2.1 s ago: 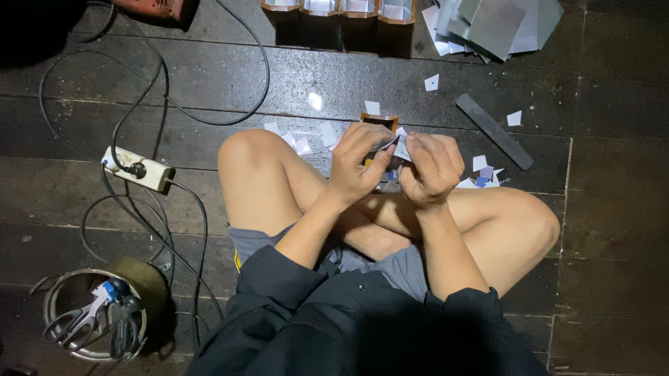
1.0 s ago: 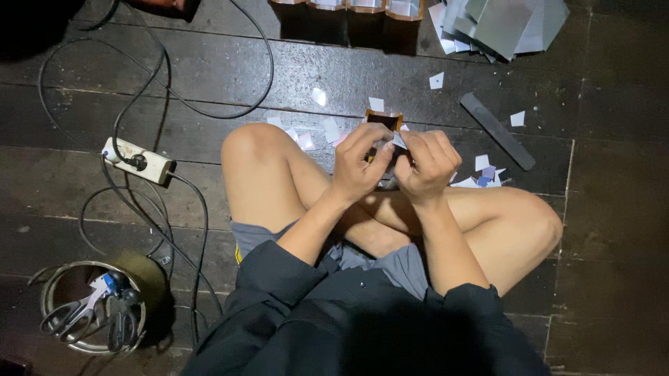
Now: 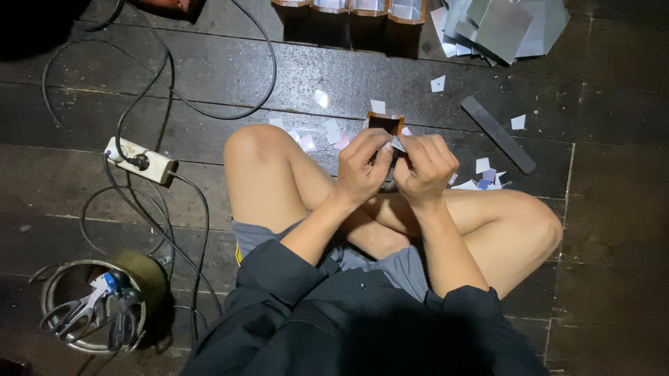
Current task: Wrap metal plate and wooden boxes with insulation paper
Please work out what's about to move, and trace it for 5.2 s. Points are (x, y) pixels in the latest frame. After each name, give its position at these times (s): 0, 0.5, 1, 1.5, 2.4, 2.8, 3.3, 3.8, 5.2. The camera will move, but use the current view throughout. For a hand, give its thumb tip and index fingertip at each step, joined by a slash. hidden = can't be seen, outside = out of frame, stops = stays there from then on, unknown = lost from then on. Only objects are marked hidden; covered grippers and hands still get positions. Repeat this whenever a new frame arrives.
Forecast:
left hand: (390, 144)/(394, 141) (388, 141)/(392, 142) (393, 148)/(398, 128) (381, 141)/(392, 131) (378, 142)/(387, 142) (378, 145)/(388, 144) (378, 143)/(388, 139) (379, 142)/(384, 141) (396, 143)/(397, 141)
right hand: (409, 147)/(399, 141) (409, 148)/(399, 142) (406, 148)/(399, 139) (393, 149)/(395, 143) (388, 147)/(388, 147) (387, 147)/(387, 147) (386, 151)/(388, 151) (384, 152)/(386, 154) (416, 150)/(406, 143)

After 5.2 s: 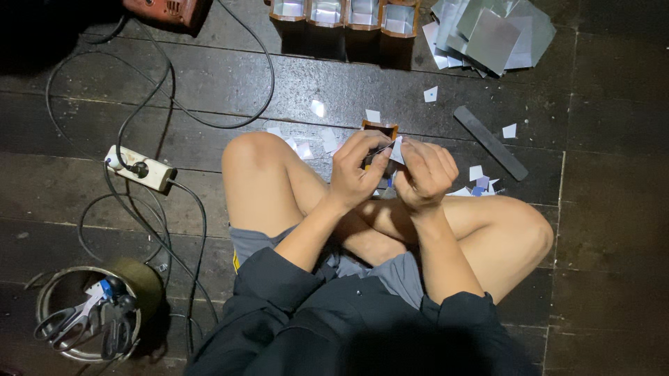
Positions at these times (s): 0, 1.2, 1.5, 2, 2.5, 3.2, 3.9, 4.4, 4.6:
folded thin metal sheet: (393, 151) (390, 147) (401, 129) (414, 104) (409, 103) (411, 108) (403, 113) stops
left hand: (389, 148)/(390, 145) (384, 146)/(387, 145) (395, 128)/(397, 126) (408, 102)/(409, 100) (402, 97)/(404, 100) (402, 105)/(404, 106) (398, 111)/(405, 104) (397, 110)/(405, 109) (392, 114)/(404, 107)
right hand: (409, 155)/(399, 148) (403, 156)/(394, 146) (414, 138)/(404, 125) (427, 114)/(415, 100) (420, 114)/(411, 101) (420, 119)/(412, 107) (412, 116)/(412, 111) stops

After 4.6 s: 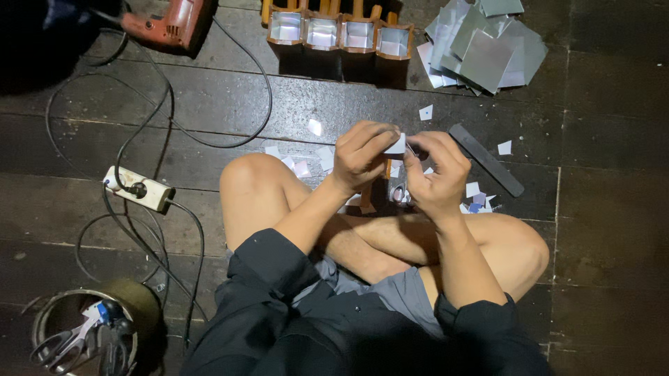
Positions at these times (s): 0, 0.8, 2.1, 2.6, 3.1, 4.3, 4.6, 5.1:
folded thin metal sheet: (399, 145) (400, 146) (404, 150) (394, 132) (408, 141) stops
left hand: (386, 142)/(399, 136) (386, 142)/(404, 136) (394, 145)/(405, 142) (378, 123)/(376, 128) (405, 142)/(407, 133) (402, 133)/(403, 132) stops
right hand: (407, 145)/(406, 139) (406, 151)/(407, 147) (423, 158)/(413, 147) (405, 140)/(417, 133) (411, 141)/(415, 139) (419, 137)/(414, 137) (418, 137)/(414, 135) (414, 139)/(411, 135)

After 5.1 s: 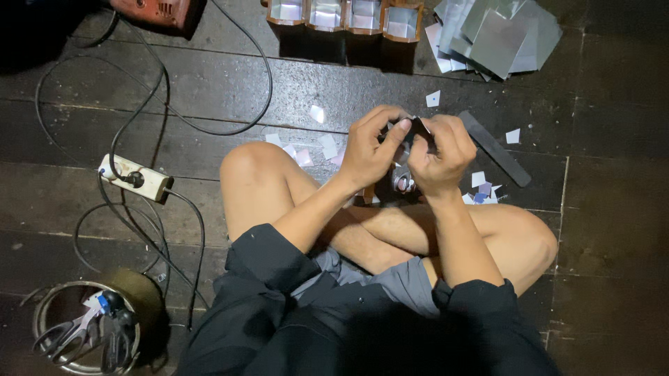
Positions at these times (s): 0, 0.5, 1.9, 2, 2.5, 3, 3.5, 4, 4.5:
folded thin metal sheet: (414, 128) (413, 129) (413, 147) (414, 145) (405, 142) (408, 136) (412, 143) (423, 113) (430, 123)
wooden box with handle: (377, 187) (377, 187) (377, 187) (377, 187) (377, 187) (377, 187) (377, 187) (377, 187) (386, 155)
left hand: (406, 122)/(409, 122) (406, 122)/(409, 124) (403, 149)/(415, 139) (403, 147)/(414, 139) (390, 109)/(408, 125) (399, 114)/(410, 102) (402, 130)/(408, 116) (417, 144)/(407, 127) (366, 178)/(379, 131)
right hand: (423, 129)/(420, 125) (414, 123)/(416, 127) (419, 154)/(417, 143) (421, 148)/(417, 142) (422, 126)/(423, 128) (427, 126)/(432, 108) (430, 124)/(431, 113) (423, 114)/(438, 93) (410, 148)/(456, 75)

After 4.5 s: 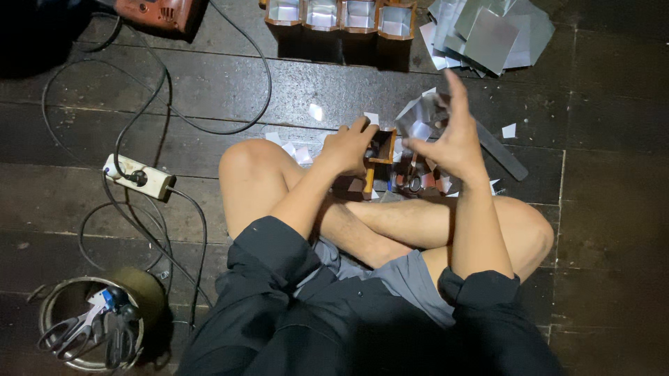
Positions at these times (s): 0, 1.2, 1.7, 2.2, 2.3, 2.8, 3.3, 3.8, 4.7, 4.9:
folded thin metal sheet: (421, 117) (373, 144) (371, 145) (372, 147) (372, 147) (371, 148) (379, 147) stops
left hand: (363, 176)/(374, 129) (354, 149)/(364, 121) (358, 151)/(362, 122) (358, 141)/(364, 123) (362, 138)/(363, 122) (365, 139)/(364, 126) (367, 142)/(366, 126) (376, 160)/(382, 134) (367, 143)/(372, 125) (368, 142)/(374, 129)
right hand: (404, 142)/(445, 70) (379, 165)/(371, 120) (381, 161)/(368, 130) (375, 166)/(368, 129) (376, 165)/(367, 128) (374, 169)/(367, 130) (397, 139)/(401, 128) (393, 143)/(395, 138) (386, 136)/(391, 131) (384, 135)/(390, 129)

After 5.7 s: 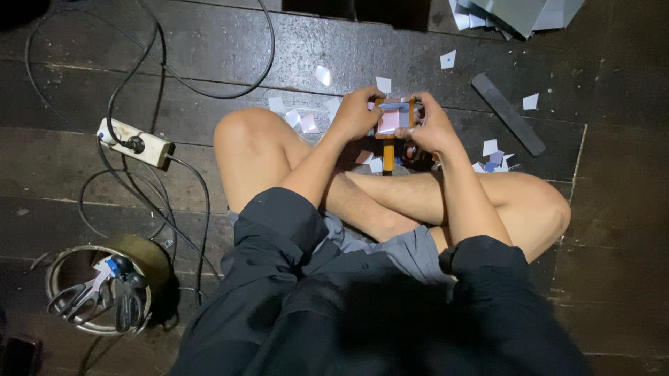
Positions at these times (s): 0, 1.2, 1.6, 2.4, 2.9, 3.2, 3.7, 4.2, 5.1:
folded thin metal sheet: (393, 119) (391, 120) (400, 109) (392, 110) (393, 111) (380, 106) outside outside outside
wooden box with handle: (393, 121) (391, 123) (400, 111) (392, 112) (392, 113) (381, 108) outside outside outside
left hand: (379, 107)/(387, 96) (387, 111)/(391, 102) (387, 98)/(393, 81) (376, 99)/(381, 91) (380, 97)/(387, 86) (368, 96)/(372, 85) outside outside outside
right hand: (389, 137)/(400, 104) (400, 126)/(401, 104) (415, 116)/(416, 90) (381, 138)/(399, 81) (389, 134)/(395, 85) (385, 131)/(400, 76) (424, 92)/(440, 65) (424, 95)/(434, 69) (429, 86)/(437, 64)

